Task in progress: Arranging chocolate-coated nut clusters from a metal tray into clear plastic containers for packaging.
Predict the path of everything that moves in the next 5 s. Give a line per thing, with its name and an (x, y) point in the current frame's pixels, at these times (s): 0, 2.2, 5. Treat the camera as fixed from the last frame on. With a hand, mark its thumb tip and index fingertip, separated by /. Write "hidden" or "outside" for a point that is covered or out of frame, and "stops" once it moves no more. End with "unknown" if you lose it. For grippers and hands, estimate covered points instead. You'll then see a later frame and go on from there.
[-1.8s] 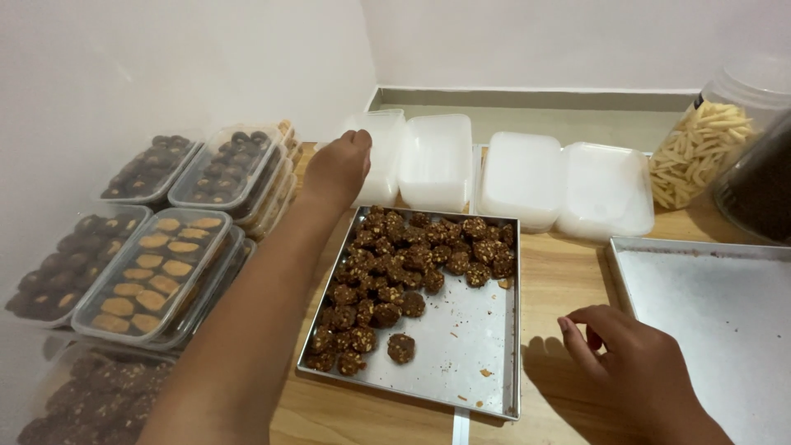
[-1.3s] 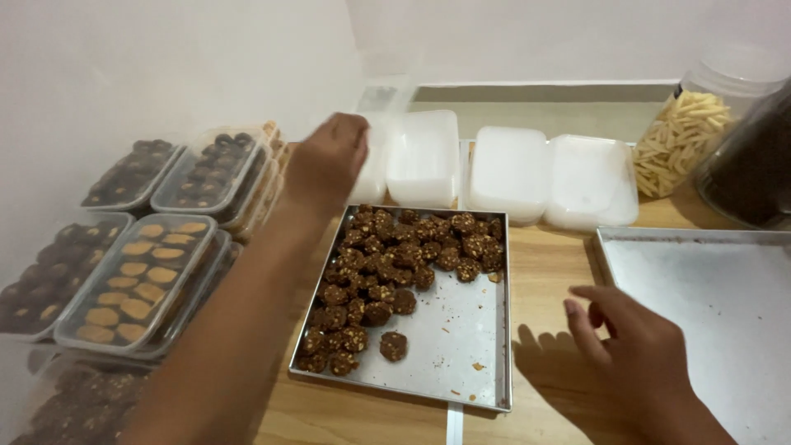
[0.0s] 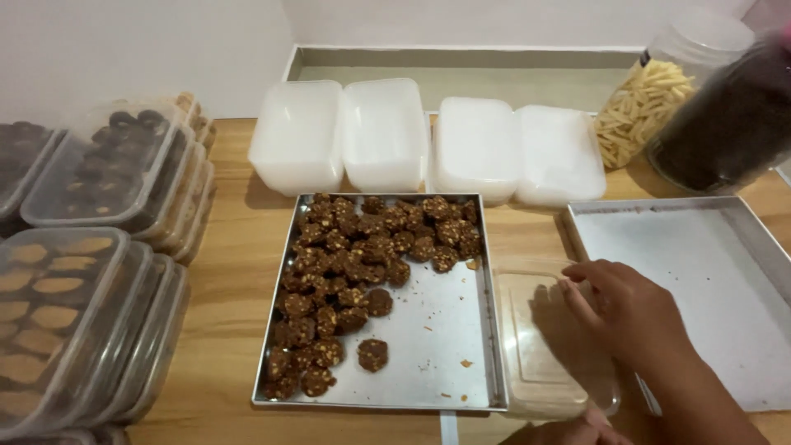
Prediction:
chocolate nut cluster: (372, 355) (372, 355) (467, 293)
right hand: (571, 291)/(568, 277) (537, 291)/(535, 275) (482, 312)/(470, 296)

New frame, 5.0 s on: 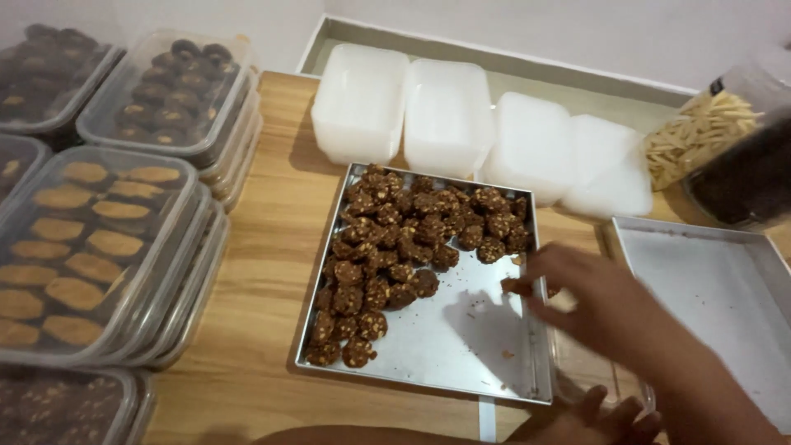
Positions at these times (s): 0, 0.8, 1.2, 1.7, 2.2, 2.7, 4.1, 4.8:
chocolate nut cluster: (517, 287) (572, 282) stops
chocolate nut cluster: hidden hidden hidden hidden hidden (465, 189) (597, 288) (596, 292)
left hand: outside/(652, 424) outside/(654, 442) (649, 440)/(655, 436) (406, 202)/(431, 191) (401, 207)/(413, 205) (456, 189)/(449, 187) (559, 375)/(539, 325) (560, 377)/(539, 325)
right hand: (527, 308)/(518, 291) (587, 301)/(590, 290) (580, 306)/(584, 300) (581, 303)/(579, 290) (583, 300)/(580, 289) (603, 277)/(609, 265) (604, 308)/(609, 284) (604, 311)/(596, 286)

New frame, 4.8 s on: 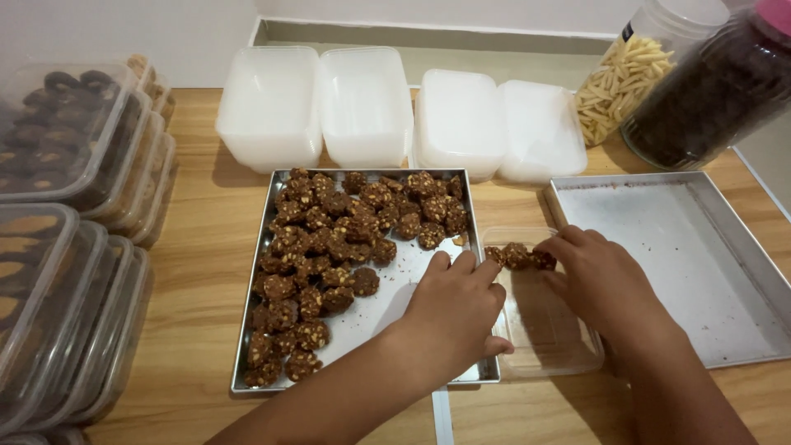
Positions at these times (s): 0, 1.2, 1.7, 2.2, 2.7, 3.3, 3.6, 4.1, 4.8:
chocolate nut cluster: (543, 258) (541, 276) (542, 268) (542, 265) (542, 260) (539, 261) (539, 258) (543, 255) (544, 252)
chocolate nut cluster: hidden hidden hidden hidden hidden hidden hidden (359, 238) (426, 247)
left hand: (511, 351)/(486, 302) (512, 349)/(488, 299) (512, 350)/(488, 300) (513, 350)/(488, 301) (413, 249)/(402, 219) (349, 271)/(315, 245) (347, 263)/(326, 239) (365, 255)/(341, 234) (431, 276)/(418, 242)
right hand: (552, 276)/(542, 252) (543, 287)/(554, 279) (552, 283)/(555, 267) (549, 283)/(545, 253) (545, 278)/(547, 258) (544, 281)/(545, 254) (542, 276)/(539, 252) (545, 274)/(536, 243) (531, 262)/(524, 239)

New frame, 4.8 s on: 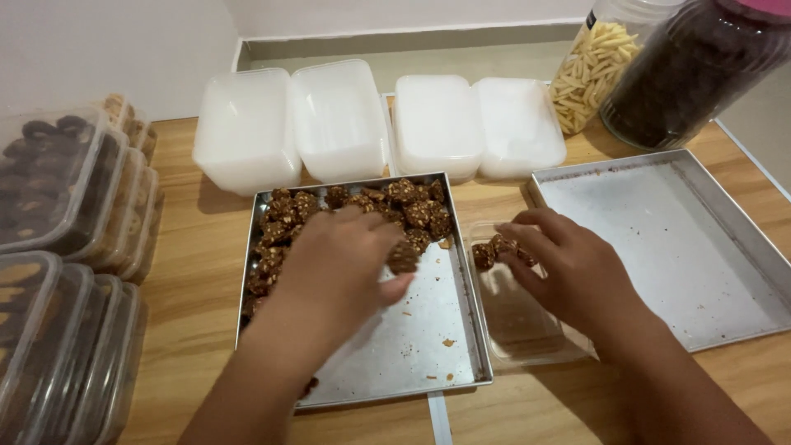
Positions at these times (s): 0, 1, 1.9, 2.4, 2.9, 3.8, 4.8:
chocolate nut cluster: (403, 256) (491, 280) stops
chocolate nut cluster: hidden hidden hidden hidden (415, 244) (522, 265) (511, 273)
left hand: (408, 285)/(394, 251) (349, 268)/(339, 238) (325, 252)/(338, 235) (327, 248)/(341, 231) (408, 274)/(418, 246) (436, 256)/(419, 224) (359, 259)/(337, 258)
right hand: (510, 259)/(500, 238) (494, 287)/(492, 268) (494, 289)/(492, 275) (494, 285)/(490, 263) (478, 273)/(476, 241) (527, 289)/(516, 250) (526, 290)/(514, 271)

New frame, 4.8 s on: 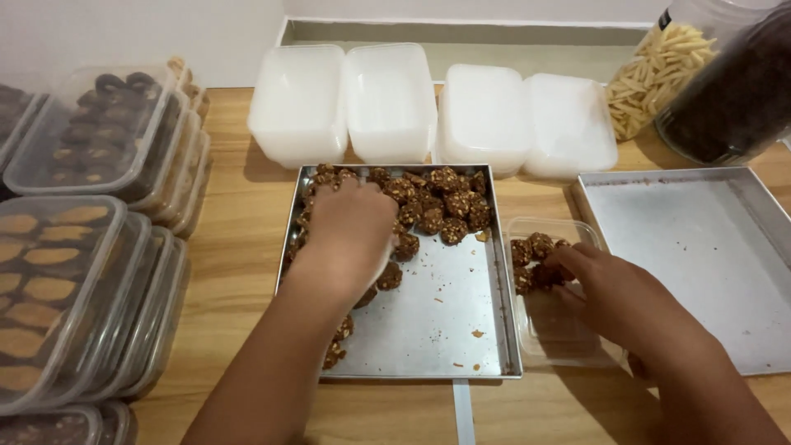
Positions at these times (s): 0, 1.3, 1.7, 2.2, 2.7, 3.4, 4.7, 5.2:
chocolate nut cluster: hidden (552, 262) (578, 281) (577, 278) (578, 282) (576, 280) hidden (575, 285)
left hand: (398, 241)/(376, 239) (526, 281)/(507, 246) (507, 274)/(485, 238) (481, 260)/(454, 229) (435, 239)/(400, 220) (426, 235)/(392, 215) (331, 252)/(296, 243) (452, 265)/(451, 261)
right hand: (562, 292)/(551, 272) (548, 291)/(551, 252) (581, 301)/(592, 278) (588, 298)/(589, 270) (585, 298)/(587, 272) (567, 288)/(566, 269) (542, 272)/(547, 258) (537, 297)/(555, 259)

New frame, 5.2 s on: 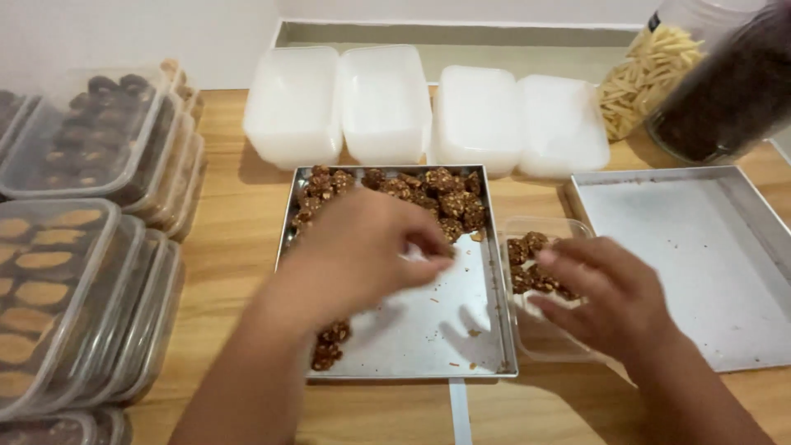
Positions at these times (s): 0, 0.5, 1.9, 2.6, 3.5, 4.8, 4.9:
chocolate nut cluster: (566, 288) (566, 288) (566, 288) hidden (573, 279) (565, 275) (563, 267)
chocolate nut cluster: (439, 250) hidden (518, 312) (516, 301) stops
chocolate nut cluster: hidden hidden hidden (357, 189) hidden (543, 285) (543, 285)
left hand: (445, 264)/(444, 261) (527, 264)/(514, 247) (346, 208)/(355, 177) (369, 196)/(363, 172) (550, 369)/(542, 305) (535, 365)/(536, 353) (543, 381)/(534, 346)
right hand: (530, 296)/(546, 257) (533, 288)/(538, 254) (518, 338)/(517, 311) (538, 303)/(543, 297) (567, 305)/(563, 280) (582, 286)/(579, 269) (579, 280)/(577, 269)

